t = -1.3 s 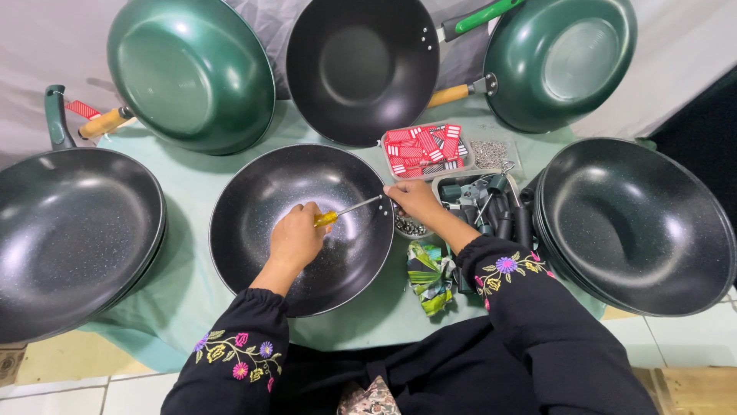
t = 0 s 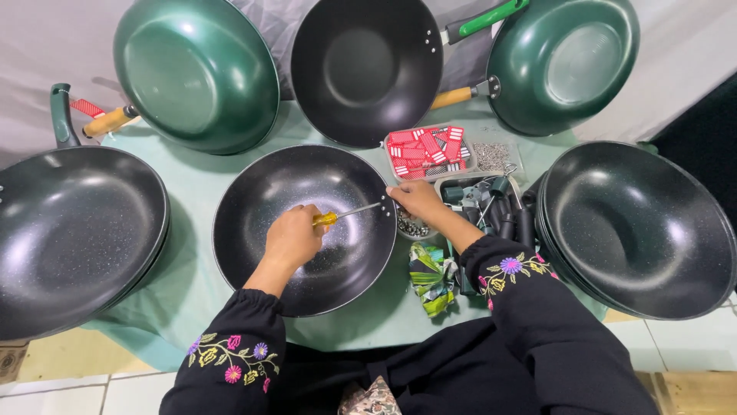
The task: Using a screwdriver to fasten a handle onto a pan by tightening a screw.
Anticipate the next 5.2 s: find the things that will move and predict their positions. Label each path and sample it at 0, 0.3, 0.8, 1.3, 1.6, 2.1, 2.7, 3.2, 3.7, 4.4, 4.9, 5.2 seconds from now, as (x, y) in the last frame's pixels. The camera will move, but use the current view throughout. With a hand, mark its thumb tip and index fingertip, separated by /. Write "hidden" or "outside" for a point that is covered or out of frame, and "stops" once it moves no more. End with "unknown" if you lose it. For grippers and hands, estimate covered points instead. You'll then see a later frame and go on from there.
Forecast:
right hand: (392, 193)/(394, 200) (391, 193)/(395, 200) (389, 201)/(396, 208) (384, 192)/(389, 182) (379, 190)/(383, 180) (383, 192)/(385, 186) stops

